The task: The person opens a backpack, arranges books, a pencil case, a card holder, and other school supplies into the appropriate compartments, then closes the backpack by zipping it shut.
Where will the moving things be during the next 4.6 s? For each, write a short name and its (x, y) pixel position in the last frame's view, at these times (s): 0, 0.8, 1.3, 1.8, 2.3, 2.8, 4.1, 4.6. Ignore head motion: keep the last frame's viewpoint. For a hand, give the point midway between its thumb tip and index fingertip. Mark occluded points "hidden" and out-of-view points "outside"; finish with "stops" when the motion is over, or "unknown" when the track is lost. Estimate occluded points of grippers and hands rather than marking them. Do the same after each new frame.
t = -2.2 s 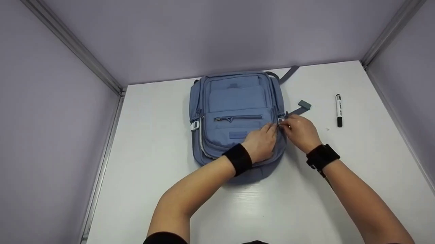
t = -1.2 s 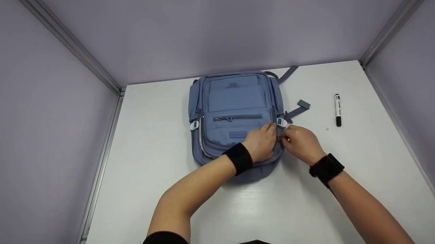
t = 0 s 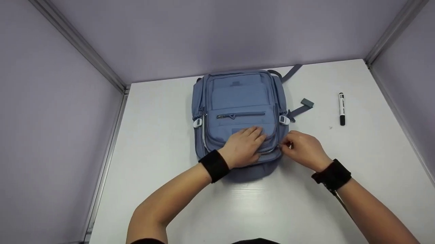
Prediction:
left hand: (264, 142) (262, 138) (263, 140) (262, 143) (250, 145) (243, 142) (242, 153) (237, 154)
right hand: (283, 145) (279, 152) (270, 156) (264, 157) (268, 157) (265, 158) (246, 155) (246, 152)

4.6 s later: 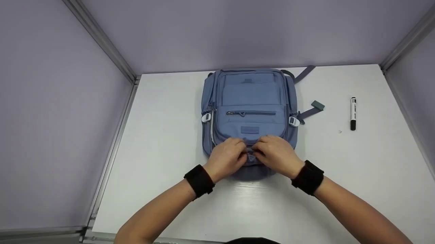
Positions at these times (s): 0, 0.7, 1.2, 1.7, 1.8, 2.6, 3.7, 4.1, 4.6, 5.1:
left hand: (245, 152) (232, 150) (220, 148) (220, 150) (220, 150) (210, 143) (205, 131) (205, 126) (205, 121) (206, 114)
right hand: (254, 150) (254, 151) (252, 150) (233, 149) stops

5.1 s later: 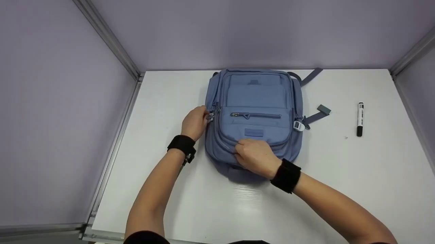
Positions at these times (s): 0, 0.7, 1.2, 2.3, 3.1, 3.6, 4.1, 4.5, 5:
left hand: (210, 115) (209, 109) (211, 107) (213, 104) (218, 109) (216, 108) (216, 109) (216, 112) (216, 116)
right hand: (239, 152) (239, 152) (238, 152) (236, 151) (239, 141) stops

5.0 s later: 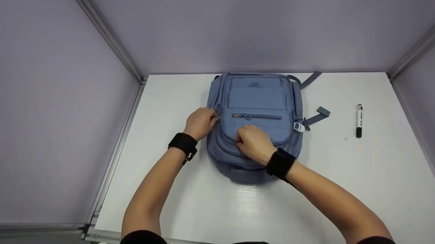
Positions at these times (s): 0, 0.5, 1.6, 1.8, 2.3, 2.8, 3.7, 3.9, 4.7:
left hand: (218, 118) (217, 119) (218, 127) (219, 129) (220, 133) (225, 139) (231, 140) (231, 141) (237, 143)
right hand: (239, 143) (239, 142) (240, 141) (240, 141) (240, 140) (240, 140) (254, 144) (264, 145) (266, 144)

